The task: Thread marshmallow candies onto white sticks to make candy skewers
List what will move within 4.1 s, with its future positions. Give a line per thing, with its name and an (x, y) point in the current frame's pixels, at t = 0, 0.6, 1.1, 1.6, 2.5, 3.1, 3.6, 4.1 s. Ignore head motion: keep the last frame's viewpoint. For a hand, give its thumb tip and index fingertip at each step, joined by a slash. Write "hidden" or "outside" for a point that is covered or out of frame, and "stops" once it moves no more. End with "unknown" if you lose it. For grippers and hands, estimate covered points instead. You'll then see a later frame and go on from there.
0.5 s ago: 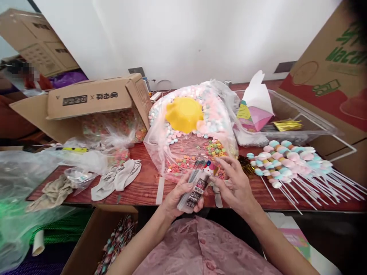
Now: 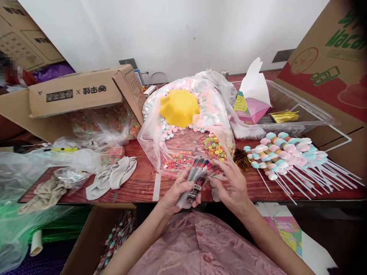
thick stack of printed plastic wrappers: (194, 183) (195, 182) (192, 181) (196, 184) (194, 183) (189, 179) (190, 185) (193, 192)
thin stack of printed plastic wrappers: hidden hidden hidden hidden hidden (209, 195) (209, 186) (227, 186)
left hand: (193, 183)/(196, 168) (193, 187)/(199, 170) (193, 189)/(197, 168) (196, 195)/(198, 167) (195, 193)/(195, 167) (191, 187)/(191, 167) (191, 194)/(195, 172) (190, 204)/(202, 177)
right hand: (212, 175)/(210, 162) (213, 176)/(213, 164) (214, 182)/(213, 182) (214, 178)/(214, 170) (213, 180)/(213, 171) (208, 191)/(205, 192) (208, 186)/(204, 188) (221, 187)/(224, 188)

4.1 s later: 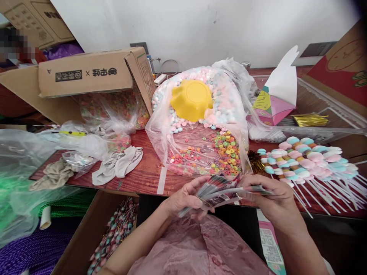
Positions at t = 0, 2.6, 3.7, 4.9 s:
thick stack of printed plastic wrappers: (205, 192) hidden (137, 139) (137, 139)
thin stack of printed plastic wrappers: (244, 192) hidden (222, 208) hidden
left hand: (201, 205)/(212, 177) (148, 137)/(145, 130) (225, 212)/(221, 213) (172, 172)/(178, 170)

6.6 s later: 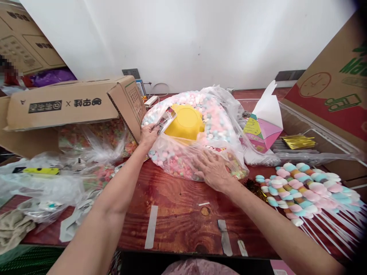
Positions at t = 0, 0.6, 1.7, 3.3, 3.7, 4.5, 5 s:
thin stack of printed plastic wrappers: (164, 121) (170, 145) (145, 132) (211, 203) (167, 193) (202, 200) (205, 199)
yellow plastic bowl: (183, 123) (183, 123) (183, 123) (197, 143) (188, 143) (195, 140) (195, 140)
left hand: (160, 125)/(163, 127) (165, 151)/(167, 149) (143, 140)/(144, 138) (192, 201)/(196, 204) (161, 204)/(163, 199) (195, 201)/(193, 207) (192, 201)/(193, 196)
right hand: (195, 174)/(191, 163) (219, 150)/(216, 137) (196, 130)/(193, 126) (214, 115)/(217, 113) (192, 149)/(191, 133) (254, 227)/(249, 221) (245, 228)/(243, 225)

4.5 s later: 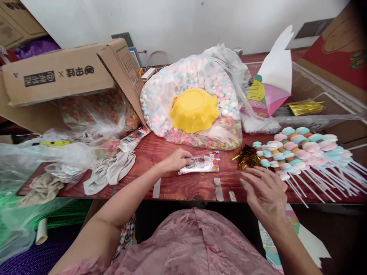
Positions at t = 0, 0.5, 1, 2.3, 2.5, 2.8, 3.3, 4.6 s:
thin stack of printed plastic wrappers: (200, 163) (203, 163) (201, 161) (207, 161) stops
marshmallow skewer: hidden hidden hidden (335, 149) (297, 157) (232, 170) (232, 172) (238, 171)
left hand: (194, 163)/(192, 168) (192, 164)/(193, 161) (202, 169)/(203, 172) (202, 167)/(203, 169) (200, 166)/(202, 171) (200, 166)/(201, 166) stops
right hand: (244, 180)/(240, 175) (236, 181)/(235, 179) (245, 185)/(242, 183) (331, 154)/(333, 166) unknown

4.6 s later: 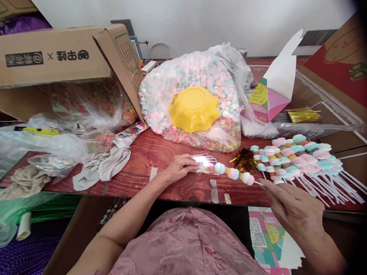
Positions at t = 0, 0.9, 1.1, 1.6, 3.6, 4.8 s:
thin stack of printed plastic wrappers: (204, 163) (205, 163) (207, 163) (210, 167) stops
marshmallow skewer: (235, 174) (217, 173) (216, 171) (214, 176) (205, 179) (212, 157)
single printed plastic wrapper: hidden hidden hidden hidden (188, 171) (194, 141)
left hand: (198, 168)/(200, 168) (201, 173)/(201, 170) (203, 177)/(205, 165) (214, 194)/(209, 176) (200, 185)/(197, 181) (207, 164)/(204, 140)
right hand: (268, 189)/(258, 181) (247, 183)/(238, 176) (249, 180)/(239, 174) (247, 182)/(236, 176) (242, 184)/(235, 188) (228, 177)/(221, 181)

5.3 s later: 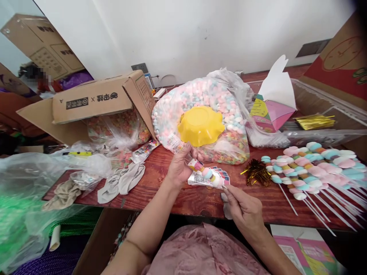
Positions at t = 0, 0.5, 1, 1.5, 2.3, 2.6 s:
marshmallow skewer: (208, 173) (208, 175) (202, 179) (200, 172) (196, 174) (195, 174)
single printed plastic wrapper: (181, 150) (180, 150) (182, 156) (186, 157) (181, 161) (181, 161)
left hand: (192, 143)/(193, 151) (197, 152)/(197, 163) (191, 160)/(192, 166) (202, 164)/(205, 165) (186, 151)/(187, 163) (187, 151)/(188, 164)
right hand: (228, 192)/(221, 190) (229, 190)/(222, 182) (216, 195)/(213, 206) (216, 187)/(209, 184) (215, 191)/(207, 187) (215, 190)/(206, 187)

